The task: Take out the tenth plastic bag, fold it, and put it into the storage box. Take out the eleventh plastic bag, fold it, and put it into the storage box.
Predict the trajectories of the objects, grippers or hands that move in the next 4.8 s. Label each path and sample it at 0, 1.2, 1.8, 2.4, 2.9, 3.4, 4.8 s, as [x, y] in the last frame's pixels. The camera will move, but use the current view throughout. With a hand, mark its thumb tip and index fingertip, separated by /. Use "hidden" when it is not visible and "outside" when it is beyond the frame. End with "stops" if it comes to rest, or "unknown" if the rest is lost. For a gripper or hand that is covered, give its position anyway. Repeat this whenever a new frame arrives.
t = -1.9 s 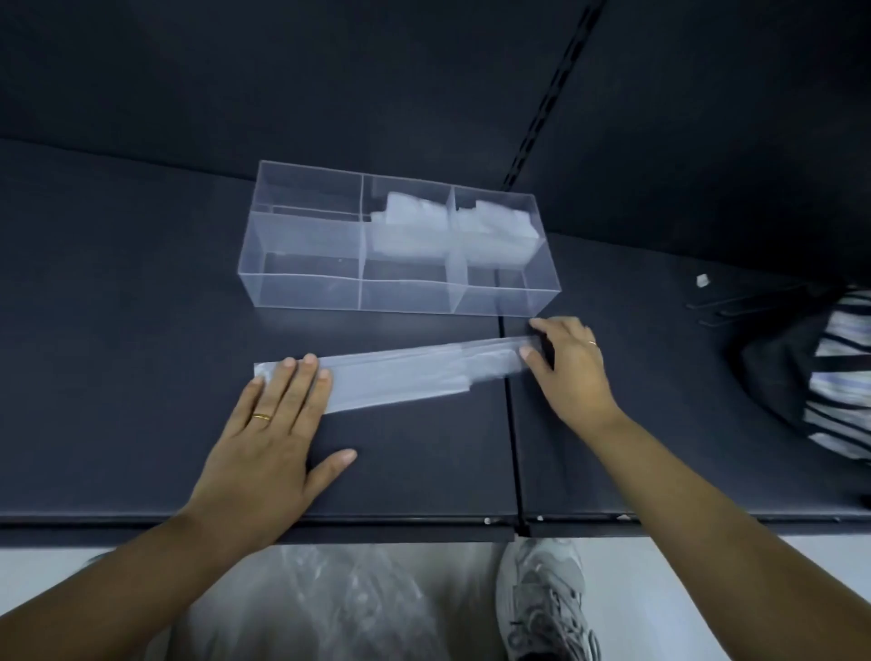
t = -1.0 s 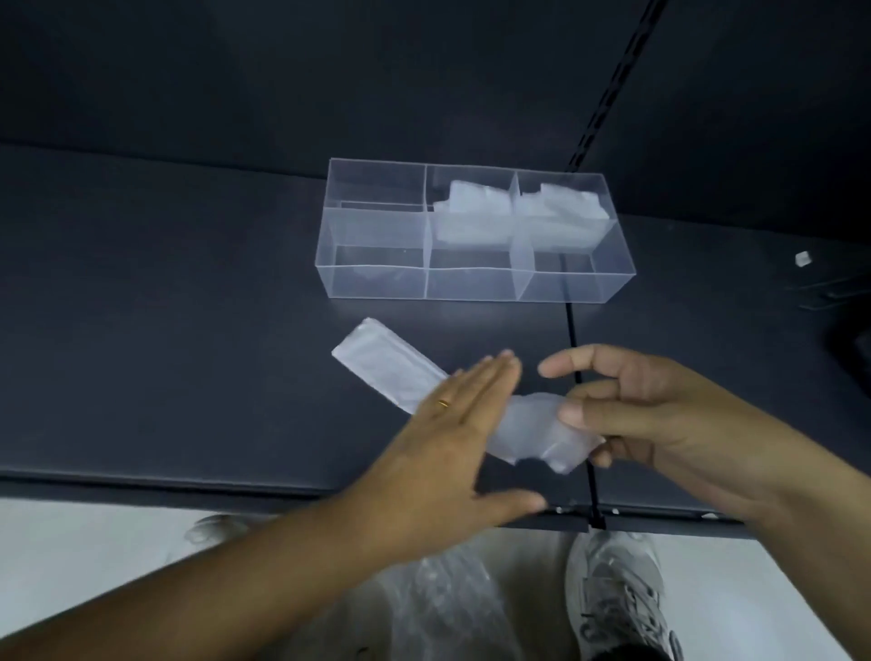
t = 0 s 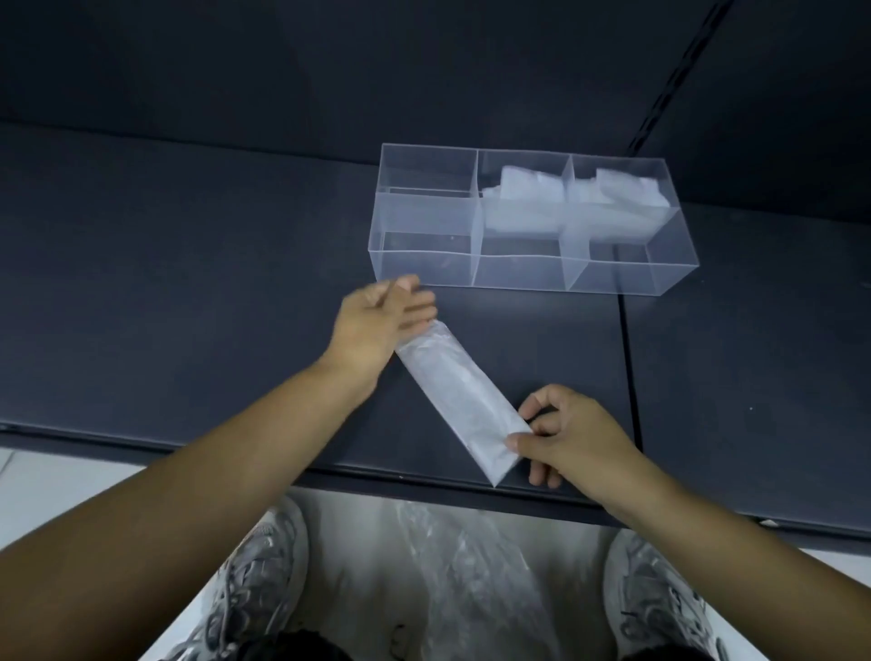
translucent plastic bag: [463, 399] [445, 364] [458, 369] [535, 182] [521, 200] stops
translucent plastic bag: [476, 583] [476, 583] [476, 583] [476, 583] [476, 583] [451, 609] [527, 385]
left hand: [406, 282]/[418, 282] [402, 318]/[413, 324] [472, 392]/[432, 326] [432, 228]/[440, 207] [454, 334]/[447, 272] [428, 440]/[412, 374] [525, 487]/[487, 343]
right hand: [507, 439]/[521, 421] [480, 426]/[461, 391] [464, 384]/[480, 386] [558, 180]/[575, 163] [576, 186]/[572, 173] [456, 594]/[478, 591] [578, 424]/[554, 316]

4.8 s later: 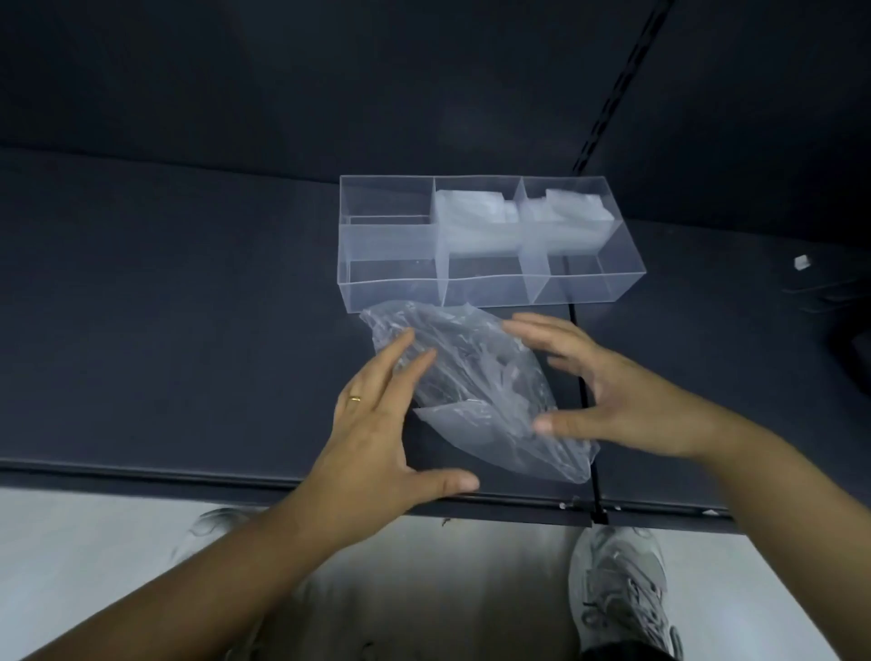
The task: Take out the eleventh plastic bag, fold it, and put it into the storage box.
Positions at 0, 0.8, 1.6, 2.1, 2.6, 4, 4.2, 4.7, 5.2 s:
translucent plastic bag: [476, 390] [444, 432] [445, 458] [379, 426] [388, 418] [415, 406] [429, 407] [466, 401] [454, 420]
left hand: [478, 489]/[441, 352] [355, 361]/[381, 352] [455, 302]/[447, 308] [307, 322]/[307, 359] [288, 320]/[304, 352] [338, 484]/[329, 420] [348, 476]/[329, 413] [387, 424]/[371, 368] [400, 445]/[375, 371]
right hand: [527, 426]/[502, 324] [567, 329]/[520, 281] [447, 324]/[455, 337] [596, 326]/[589, 359] [574, 338]/[572, 358] [595, 425]/[585, 402] [624, 430]/[619, 420] [388, 418]/[383, 364] [542, 390]/[578, 340]

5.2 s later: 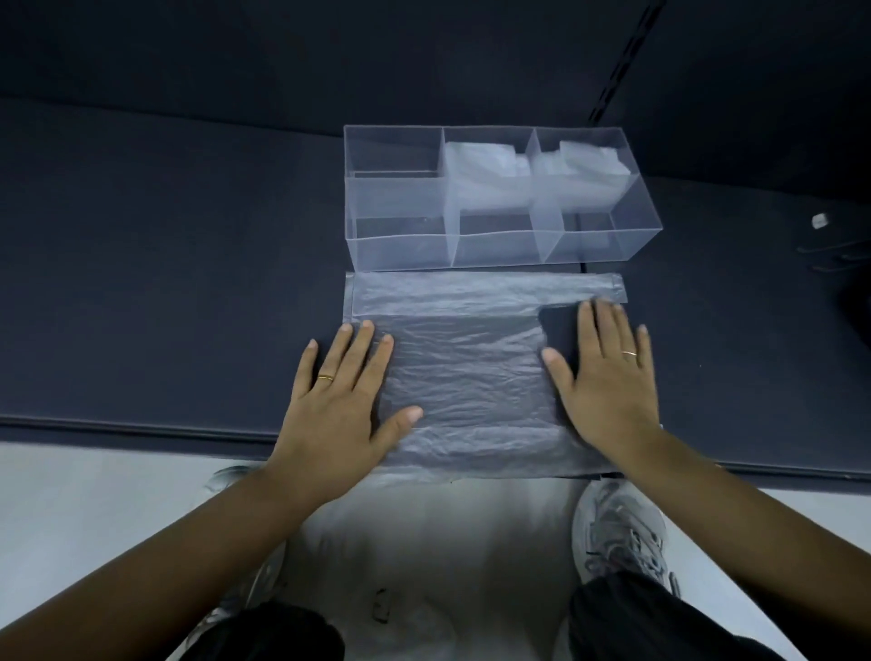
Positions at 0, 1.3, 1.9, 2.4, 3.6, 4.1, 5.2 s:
translucent plastic bag: [470, 375] [434, 357] [430, 330] [441, 333] [439, 335] [446, 333] [467, 326]
left hand: [412, 402]/[385, 330] [350, 429]/[374, 427] [325, 286]/[325, 298] [387, 323]/[388, 295] [429, 415]/[409, 331] [401, 382]/[413, 348] [433, 368]/[408, 305]
right hand: [553, 349]/[590, 300] [520, 426]/[505, 415] [594, 298]/[597, 327] [572, 289]/[581, 313] [521, 393]/[522, 370] [502, 373]/[515, 338] [515, 316]/[525, 328]

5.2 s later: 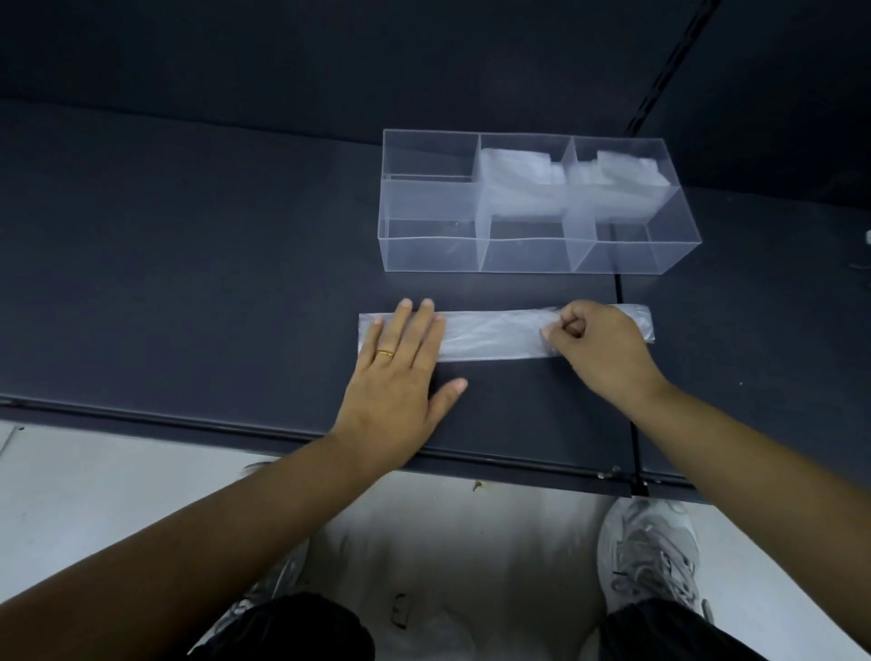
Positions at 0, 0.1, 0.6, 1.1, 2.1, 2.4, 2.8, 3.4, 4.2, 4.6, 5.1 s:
translucent plastic bag: [497, 334] [498, 335] [488, 337] [493, 334] [469, 345] [451, 358] [450, 375] [443, 340] [430, 339] [435, 346] [452, 338]
left hand: [463, 375]/[439, 311] [457, 390]/[431, 320] [458, 395]/[428, 327] [457, 395]/[430, 322] [518, 359]/[542, 343] [468, 345]/[494, 342] [370, 278]/[380, 258] [459, 358]/[473, 379] [392, 305]/[392, 284] [434, 368]/[412, 307] [450, 333]/[403, 276]
right hand: [546, 326]/[556, 338] [546, 325]/[555, 327] [493, 386]/[502, 313] [605, 318]/[600, 301] [579, 334]/[551, 313] [496, 406]/[495, 396] [495, 411]/[507, 394] [528, 338]/[529, 315] [454, 426]/[433, 379] [467, 355]/[477, 335] [472, 341]/[473, 309]

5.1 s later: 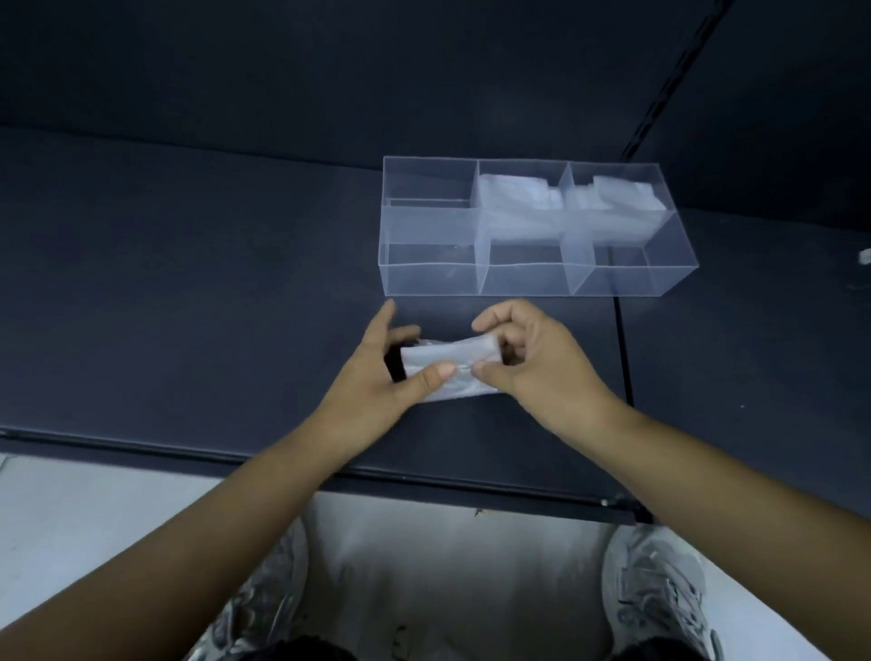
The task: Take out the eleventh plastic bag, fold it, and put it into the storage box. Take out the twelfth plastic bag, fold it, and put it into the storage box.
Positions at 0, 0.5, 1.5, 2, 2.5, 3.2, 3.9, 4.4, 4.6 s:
translucent plastic bag: [453, 365] [527, 179] stops
translucent plastic bag: outside outside outside outside [575, 605] [573, 242] [524, 466] [477, 413] [478, 408]
left hand: [451, 362]/[403, 302] [456, 254]/[452, 219] [366, 484]/[351, 408] [397, 488]/[389, 453] [585, 645]/outside unknown
right hand: [473, 368]/[473, 337] [545, 172]/[556, 177] outside/[393, 659] [435, 628]/[437, 655] [692, 521]/[750, 570] outside [597, 203]/[594, 248] [655, 309]/[611, 314] [597, 344]/[580, 316]

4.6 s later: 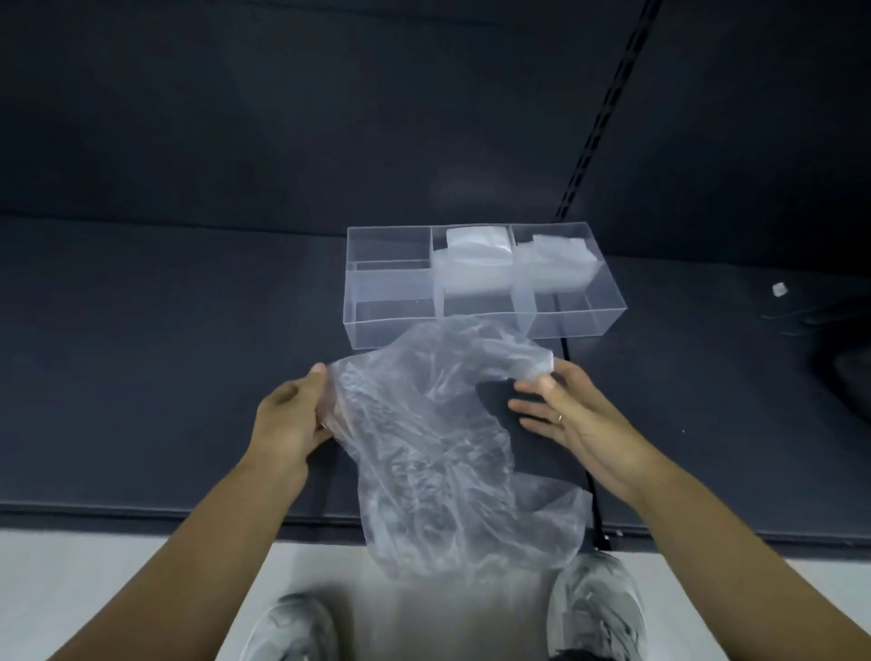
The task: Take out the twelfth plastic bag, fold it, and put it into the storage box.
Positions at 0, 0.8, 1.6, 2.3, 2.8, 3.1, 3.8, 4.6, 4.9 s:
translucent plastic bag: [442, 450] [445, 464] [414, 442] [414, 433] [411, 436] [421, 439] [429, 445] [418, 448] [419, 445]
left hand: [322, 365]/[337, 381] [335, 365]/[349, 376] [295, 344]/[314, 368] [323, 421]/[337, 437] [345, 504]/[353, 500] [343, 523]/[342, 504] [330, 508]/[324, 535] [366, 545]/[350, 463] [351, 544]/[363, 527]
right hand: [534, 382]/[526, 358] [504, 420]/[520, 380] [609, 332]/[606, 318] [561, 526]/[565, 529] [581, 478]/[583, 475] [614, 460]/[607, 446] [632, 484]/[629, 460] [447, 550]/[463, 462] [459, 533]/[455, 518]

